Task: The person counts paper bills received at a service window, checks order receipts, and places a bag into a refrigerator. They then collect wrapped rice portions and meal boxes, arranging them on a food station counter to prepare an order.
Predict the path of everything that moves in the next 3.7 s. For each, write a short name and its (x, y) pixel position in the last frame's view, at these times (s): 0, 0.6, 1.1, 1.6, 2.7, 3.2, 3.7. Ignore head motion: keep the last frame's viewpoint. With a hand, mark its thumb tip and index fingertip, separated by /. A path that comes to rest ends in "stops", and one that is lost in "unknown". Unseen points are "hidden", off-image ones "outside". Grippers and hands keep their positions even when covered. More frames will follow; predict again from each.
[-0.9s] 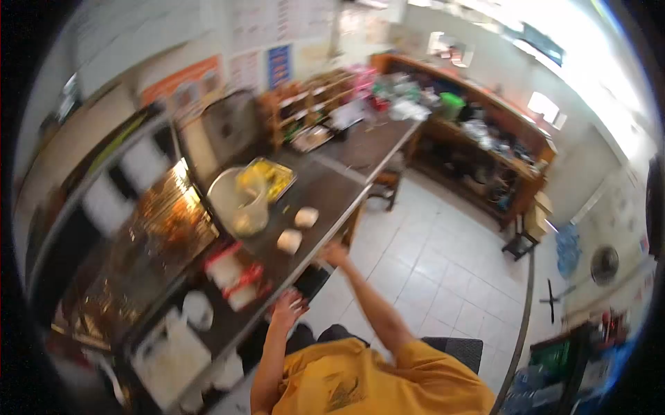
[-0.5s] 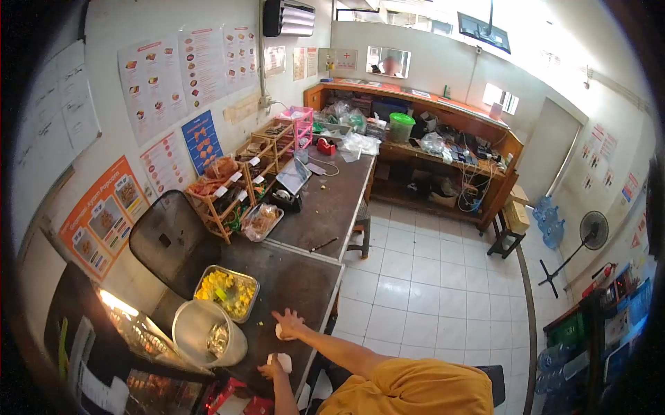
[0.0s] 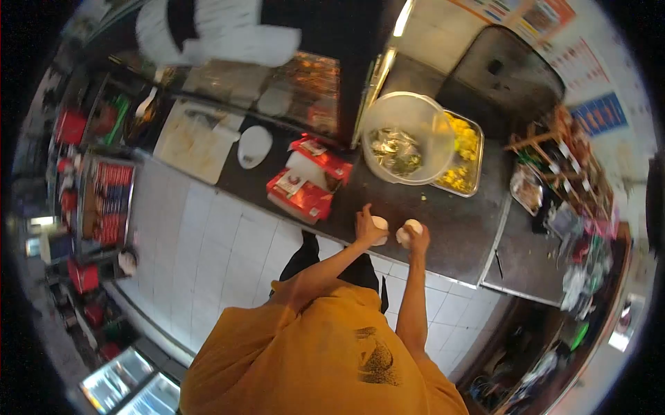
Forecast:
paper-wrapped rice portion: (378, 229) (230, 248) (227, 247) (257, 223) (315, 167) hidden hidden
paper-wrapped rice portion: (408, 231) (287, 216) (295, 183) (283, 196) (283, 196) hidden hidden
red and white meal box: (299, 196) (299, 196) (310, 184) (297, 195) (297, 195) (297, 195) hidden
left hand: (387, 231)/(369, 205) (224, 241)/(232, 230) (215, 239)/(228, 227) (258, 216)/(258, 202) (210, 232)/(215, 227) (367, 281)/(368, 279) (493, 344)/(489, 343)
right hand: (406, 226)/(415, 222) (280, 212)/(282, 208) (286, 182)/(310, 173) (254, 228)/(260, 212) (311, 156)/(315, 151) (394, 269)/(399, 258) (512, 374)/(512, 369)

